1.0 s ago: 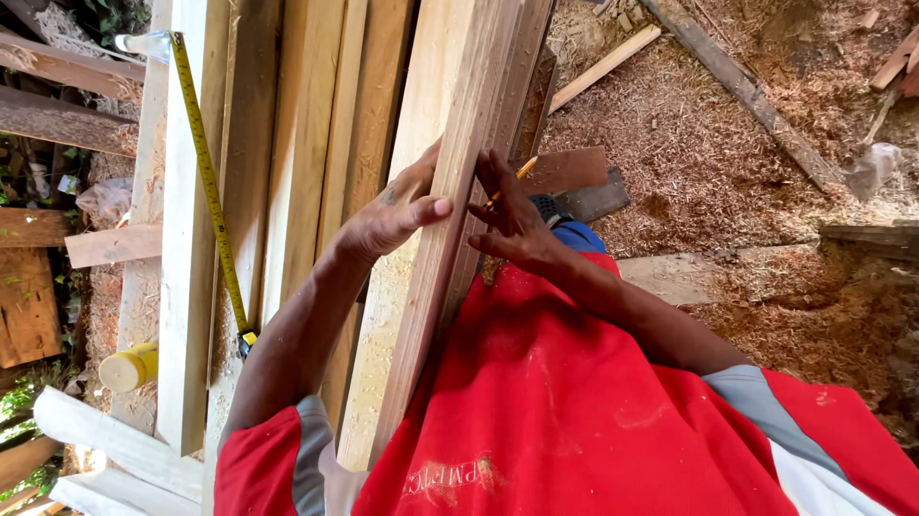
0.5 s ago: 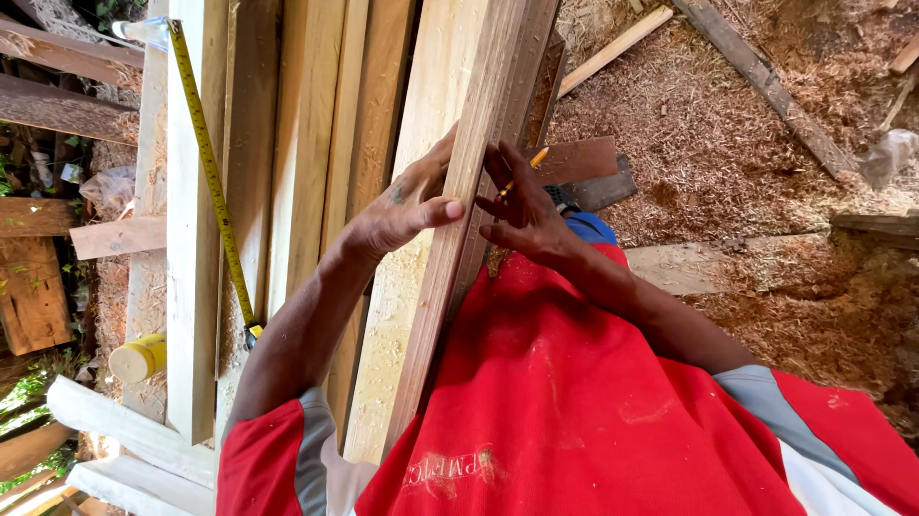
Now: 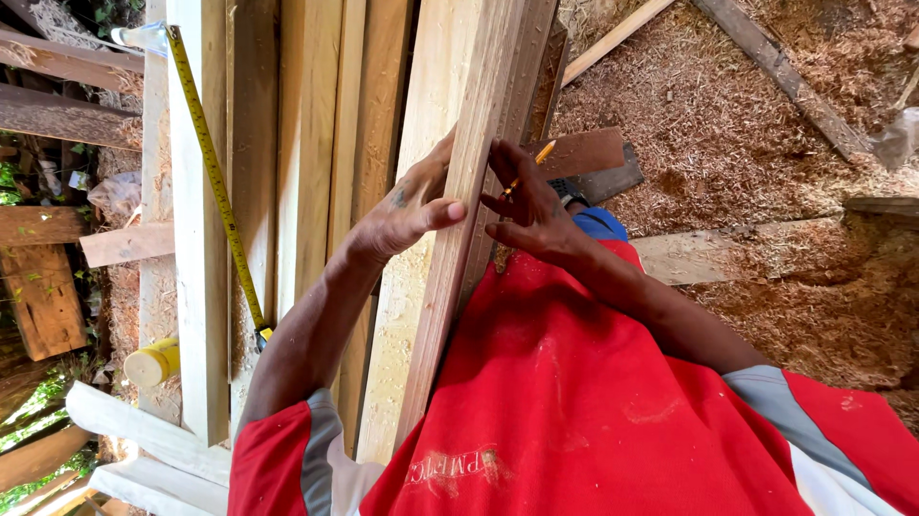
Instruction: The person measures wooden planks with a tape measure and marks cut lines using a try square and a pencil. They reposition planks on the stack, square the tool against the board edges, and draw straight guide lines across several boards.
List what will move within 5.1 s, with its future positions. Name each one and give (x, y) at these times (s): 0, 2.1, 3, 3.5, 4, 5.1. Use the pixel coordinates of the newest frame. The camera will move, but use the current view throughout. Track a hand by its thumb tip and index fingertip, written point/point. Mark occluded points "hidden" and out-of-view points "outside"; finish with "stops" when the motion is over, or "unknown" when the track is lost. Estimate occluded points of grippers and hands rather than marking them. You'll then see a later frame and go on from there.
yellow pencil: (531, 165) hidden (442, 156) (448, 116) (445, 88) outside
wide pale wooden plank: (495, 143) (441, 217) (432, 261) (436, 253) (437, 254) (429, 274)
pale plank with pencil marks: (462, 179) (407, 274) stops
left hand: (458, 215)/(485, 119) (437, 373)/(410, 320) (441, 367)/(407, 323) (442, 362)/(416, 321) (444, 363)/(416, 323) (437, 365)/(407, 322)

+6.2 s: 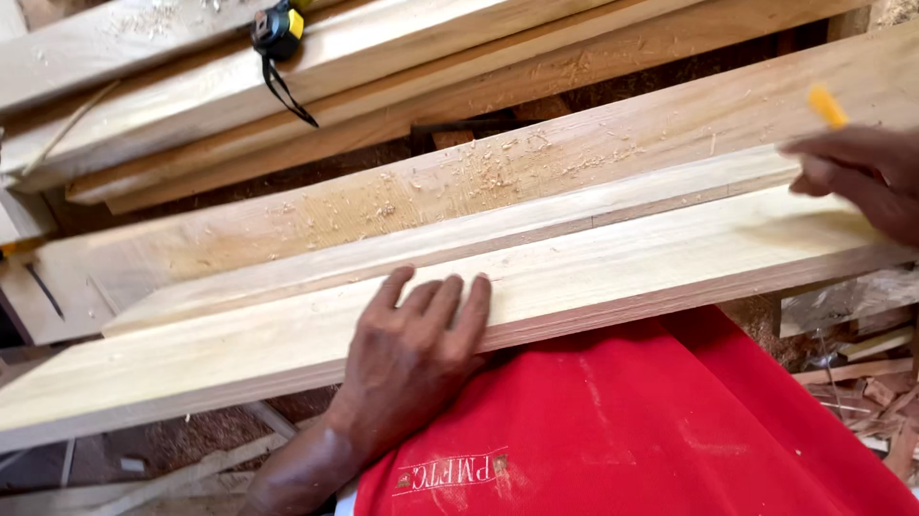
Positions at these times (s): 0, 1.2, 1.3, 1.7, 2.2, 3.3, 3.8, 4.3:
yellow pencil: (702, 67) (727, 25) (716, 37) outside (763, 11) (703, 130) (788, 174) (472, 323)
wide pale wooden plank: (531, 284) (536, 157) (532, 162) (522, 131) (524, 129) (527, 150) stops
pale plank with pencil marks: (481, 232) (481, 232) (481, 232) (481, 232) (481, 232) (489, 250) (520, 257) (516, 246)
left hand: (483, 342)/(477, 280) (367, 225)/(357, 195) (373, 225)/(360, 202) (372, 157)/(350, 121) (367, 142)/(345, 129) (394, 298)/(331, 235) (388, 284)/(349, 261) (400, 294)/(345, 254)
right hand: (789, 193)/(774, 161) (724, 135)/(751, 105) (706, 145)/(731, 114) (650, 93)/(689, 19) (657, 138)/(695, 75) (600, 236)/(657, 198) (641, 252)/(709, 186) (497, 341)/(467, 317)

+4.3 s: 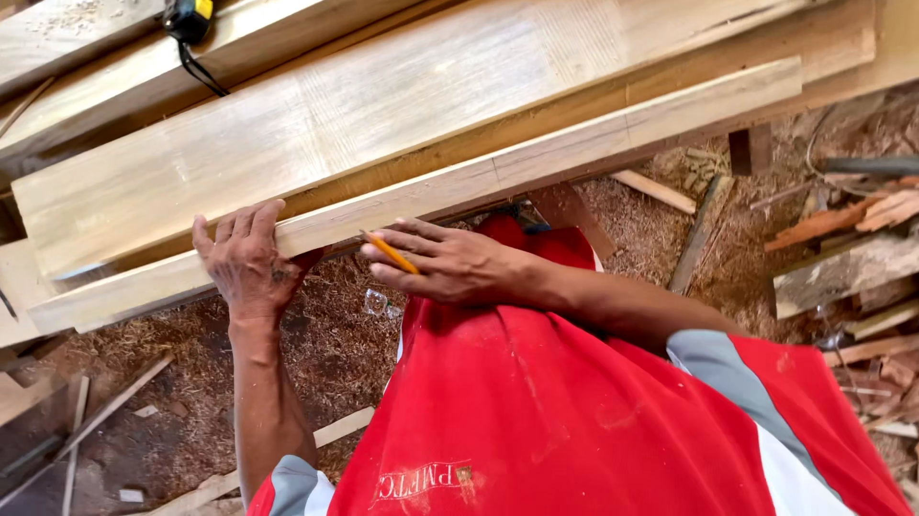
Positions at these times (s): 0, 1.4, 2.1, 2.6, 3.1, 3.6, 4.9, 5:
yellow pencil: (392, 254) (639, 192) (629, 199) (620, 202) (636, 202) (635, 201) (437, 128) (442, 125)
pale plank with pencil marks: (438, 191) (448, 191) (449, 193) (447, 197) (447, 195) (444, 198) (349, 214) (363, 211)
left hand: (332, 240)/(279, 205) (293, 267)/(294, 216) (282, 260)/(298, 216) (278, 258)/(298, 216) (283, 261)/(297, 215) (281, 265)/(295, 216) (235, 229)/(204, 190) (178, 210)/(142, 179)
right hand: (420, 273)/(384, 245) (633, 173)/(633, 163) (630, 175)/(627, 172) (618, 177)/(612, 176) (638, 175)/(628, 172) (634, 175)/(621, 171) (426, 130)/(420, 115) (432, 132)/(430, 117)

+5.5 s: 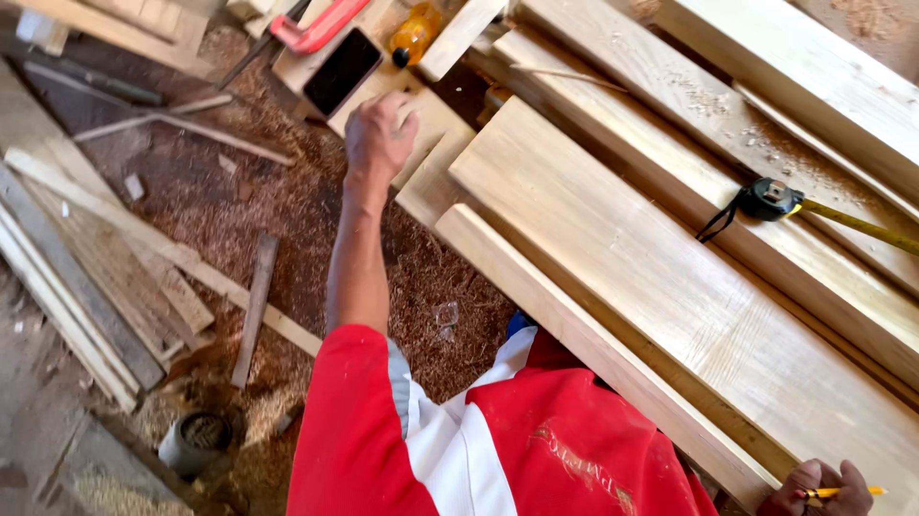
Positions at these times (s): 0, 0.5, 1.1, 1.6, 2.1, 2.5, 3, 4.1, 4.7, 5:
yellow pencil: (840, 492) (838, 500) (829, 505) (826, 504) (833, 502) (817, 500) (814, 482) (904, 407) (758, 423) (756, 408)
wide pale wooden plank: (732, 322) (732, 322) (732, 322) (732, 322) (732, 322) (732, 322) (682, 339) (722, 312) (728, 310) (748, 295)
pale plank with pencil marks: (653, 394) (667, 420) (652, 426) (665, 437) (675, 439) (690, 454) (672, 438) (665, 435) stops
left hand: (419, 113)/(411, 98) (479, 71)/(473, 59) (536, 78)/(533, 62) (765, 419)/(838, 399) (799, 404)/(850, 419) (669, 286)/(676, 283) (594, 309)/(673, 302) (658, 267)/(702, 275) (673, 264)/(686, 242) (680, 250)/(697, 235)
right hand: (844, 451)/(822, 453) (810, 490)/(829, 491) (802, 486)/(824, 490) (801, 485)/(822, 489) (812, 477)/(829, 480) (805, 473)/(832, 475) (764, 454)/(826, 469) (866, 428)/(868, 418) (768, 419)/(781, 410) (738, 353)/(730, 342)

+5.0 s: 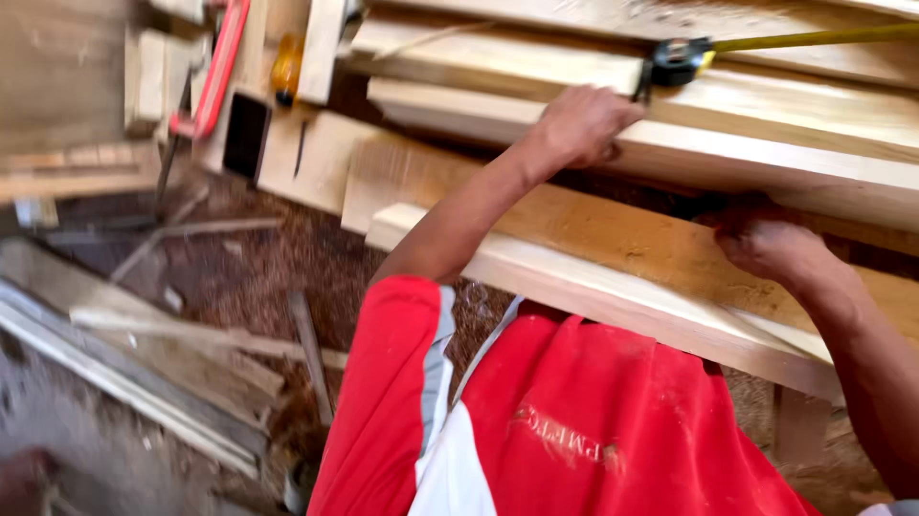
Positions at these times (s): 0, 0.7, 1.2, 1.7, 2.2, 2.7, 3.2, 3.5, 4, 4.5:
yellow pencil: (745, 269) (731, 237) hidden hidden hidden hidden outside outside (785, 513) outside
wide pale wooden plank: (725, 155) (758, 156) (790, 212) (786, 233) (713, 209) stops
pale plank with pencil marks: (661, 327) (661, 327) (661, 327) (661, 327) (729, 346) (757, 351) (674, 309) stops
metal try square: hidden hidden outside outside outside outside outside (833, 447) (743, 414) (699, 407)
left hand: (611, 150)/(620, 127) (621, 147)/(621, 126) (605, 181)/(620, 176) (565, 241)/(575, 172) (364, 212)/(347, 190) (387, 223)/(394, 217) (509, 280)/(485, 252) (778, 498)/(786, 423) (719, 419)/(715, 382) (651, 390)/(670, 362)
right hand: (722, 220)/(714, 212) (719, 233)/(712, 220) outside outside outside outside outside (856, 464)/(891, 435) (756, 495)/(783, 473) (714, 511)/(744, 506)

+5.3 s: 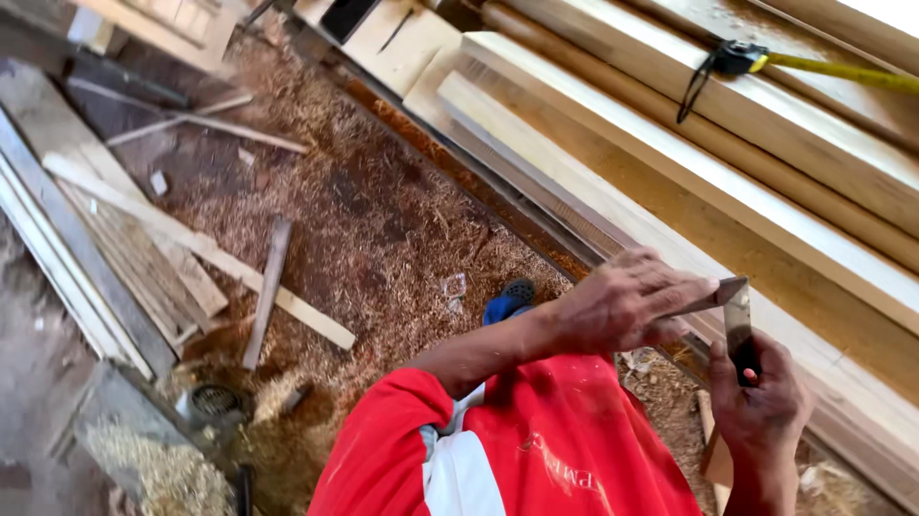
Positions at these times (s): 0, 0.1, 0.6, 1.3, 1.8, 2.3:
yellow pencil: (751, 376) (760, 356) (742, 272) (716, 141) outside (678, 47)
metal try square: (735, 304) (736, 290) (746, 239) (700, 132) outside (685, 13)
black smartphone: (349, 14) (350, 12) outside (408, 1) (578, 15) (617, 58)
left hand: (684, 332)/(705, 282) (641, 304)/(641, 241) (375, 32)/outside outside outside (601, 23)/(616, 20)
right hand: (718, 342)/(738, 338) (724, 329)/(743, 326) (722, 272)/(734, 276) (682, 134)/(680, 137) outside (656, 19)/(649, 24)

